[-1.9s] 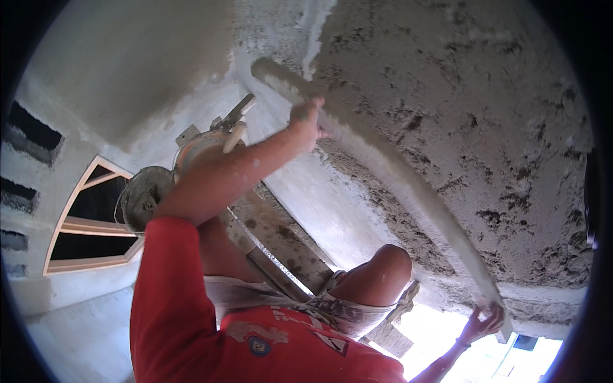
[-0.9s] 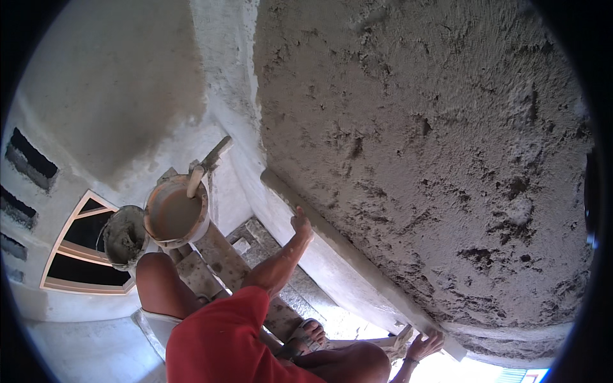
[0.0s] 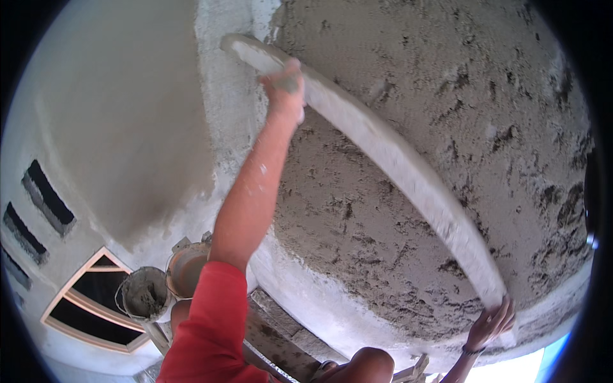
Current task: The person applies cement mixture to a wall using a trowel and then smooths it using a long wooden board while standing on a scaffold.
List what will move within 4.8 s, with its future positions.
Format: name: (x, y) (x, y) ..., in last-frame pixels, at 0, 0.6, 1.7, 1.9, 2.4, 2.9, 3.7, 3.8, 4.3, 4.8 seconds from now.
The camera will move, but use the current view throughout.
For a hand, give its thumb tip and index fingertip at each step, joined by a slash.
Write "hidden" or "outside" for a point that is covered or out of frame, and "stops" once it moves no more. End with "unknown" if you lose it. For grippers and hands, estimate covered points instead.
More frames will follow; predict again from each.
long wooden screed board: (402, 165) (437, 134) hidden hidden (416, 223) (335, 317) (345, 350) (348, 352) (358, 378) (365, 359)
left hand: (294, 66)/(281, 77) (338, 37)/(323, 52) outside outside (300, 115)/(300, 120) (278, 268)/(275, 270) (277, 288)/(280, 292) (280, 291)/(283, 295) (315, 331)/(316, 334) (308, 314)/(309, 316)
right hand: (495, 309)/(508, 297) (530, 308)/(544, 296) unknown

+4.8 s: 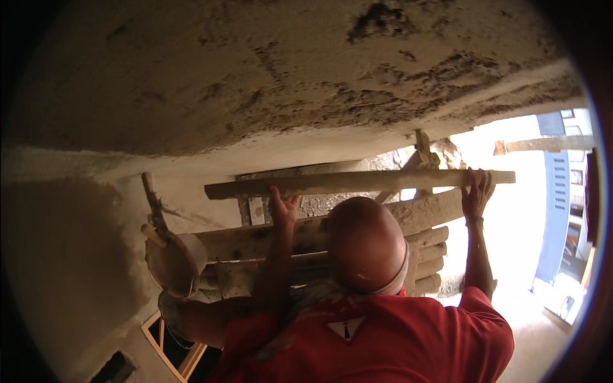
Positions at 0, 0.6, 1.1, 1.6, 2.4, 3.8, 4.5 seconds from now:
long wooden screed board: (362, 182) (468, 188) (543, 197) hidden (569, 203) (585, 181) (559, 200)
left hand: (271, 186)/(277, 183) (316, 174)/(328, 174) (330, 179)/(340, 182) (304, 174)/(310, 175) (300, 172)/(302, 172) (289, 163)/(291, 161) (288, 166)/(289, 166)
right hand: (466, 186)/(478, 170) (516, 196)/(524, 178) unknown

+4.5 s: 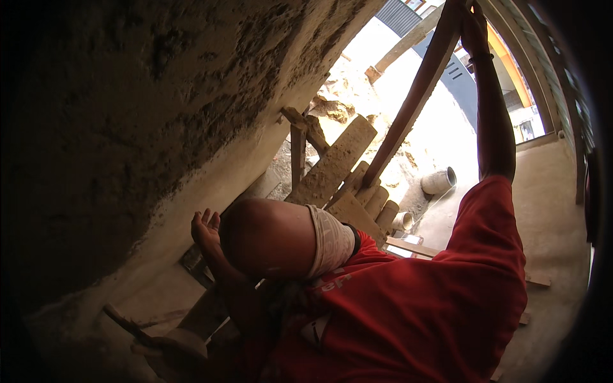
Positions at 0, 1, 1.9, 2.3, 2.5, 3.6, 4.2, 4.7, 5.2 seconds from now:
long wooden screed board: (436, 59) (453, 25) hidden hidden hidden hidden hidden hidden hidden
orange bucket of water: (177, 354) (177, 354) (177, 354) (177, 354) (177, 354) (176, 362) outside outside outside
trowel with wooden handle: (147, 349) (147, 349) (147, 349) (147, 349) (147, 349) (147, 349) (147, 349) (147, 349) outside
left hand: (197, 213)/(200, 214) (184, 213)/(187, 211) unknown
right hand: (460, 7)/outside (460, 12)/(485, 8) (132, 222)/(120, 205) (164, 327)/(152, 315) (177, 344)/(172, 329) (175, 331)/(172, 330) (173, 380)/(169, 375) outside outside

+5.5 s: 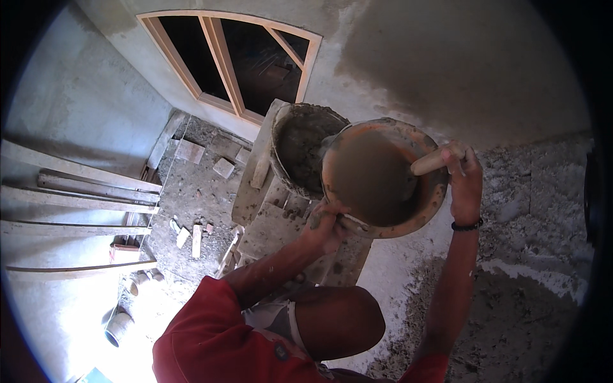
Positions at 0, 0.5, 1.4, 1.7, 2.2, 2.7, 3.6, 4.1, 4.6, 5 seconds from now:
orange bucket of water: (384, 178) (400, 188) (405, 175) (401, 149) (396, 141) (400, 149) stops
dark bucket of cement mix: (305, 149) (305, 149) (305, 149) (305, 149) (305, 149) (305, 149) (324, 183) (359, 240) (361, 251) (369, 260)
trowel with wooden handle: (421, 167) (436, 197) (451, 217) (438, 230) (416, 256) (395, 289) (394, 265) (410, 270) (383, 253) (373, 269)
left hand: (341, 210)/(348, 201) (364, 213)/(366, 192) (392, 192)/(389, 180) (390, 165)/(384, 152) (374, 147)/(373, 141) (298, 189)/(294, 173) (289, 202)/(297, 204) (324, 261)/(321, 246) (321, 266)/(325, 256) (342, 262)/(342, 257)
right hand: (449, 149)/(447, 145) (471, 200)/(469, 195) (468, 258)/(473, 259) (463, 275)/(457, 271) (438, 293)/(434, 278) (409, 323)/(403, 313) (409, 304)/(405, 293) (420, 313)/(431, 299) (395, 276)/(397, 272) (386, 296)/(390, 287)

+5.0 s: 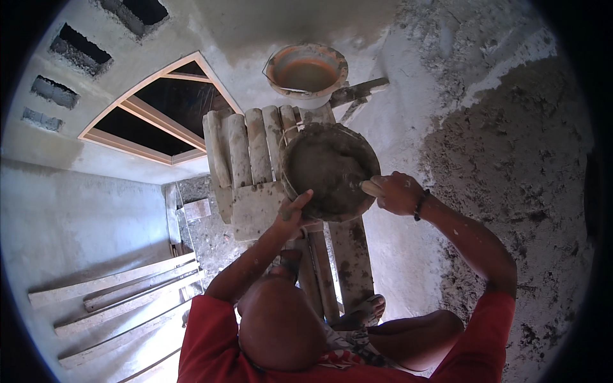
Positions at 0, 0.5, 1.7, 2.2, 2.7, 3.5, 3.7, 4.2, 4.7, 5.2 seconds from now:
trowel with wooden handle: (365, 186) (354, 189) (372, 186) (396, 156) (384, 158) (359, 188) (360, 197) (353, 184) (336, 158) (362, 157)
left hand: (307, 190)/(314, 190) (303, 204)/(287, 183) (270, 130)/(288, 133) (304, 130)/(314, 125) (271, 147)/(285, 147) (276, 167)/(292, 162) (287, 183)/(284, 160) (301, 173)/(289, 153) (282, 174)/(268, 155) (296, 177)/(282, 157)
right hand: (380, 197)/(380, 187) (364, 198)/(364, 195) (393, 198)/(390, 187) (410, 184)/(414, 161) (402, 175)/(399, 160) (377, 198)/(371, 190) (381, 208)/(373, 194) (360, 195)/(364, 195) (337, 139)/(342, 122) (360, 145)/(366, 139)

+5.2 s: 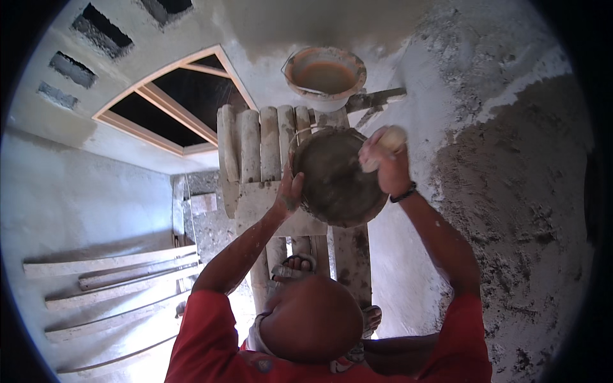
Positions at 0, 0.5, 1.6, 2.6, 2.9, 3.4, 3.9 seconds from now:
dark bucket of cement mix: (342, 176) (336, 175) (333, 165) stops
trowel with wooden handle: (370, 161) (345, 138) (339, 125) (352, 144) (334, 126) (329, 141) (343, 153)
left hand: (301, 177)/(289, 156) (322, 208)/(312, 191) (295, 164)/(294, 148) (297, 144)/(302, 132) (291, 130)/(302, 134) (301, 134)/(305, 139) (303, 136)/(308, 137)
right hand: (369, 148)/(375, 143) (328, 140)/(333, 137) (324, 128)/(327, 122) (337, 149)/(341, 144) (313, 134)/(318, 125) (313, 151)/(318, 146) (327, 163)/(332, 156)

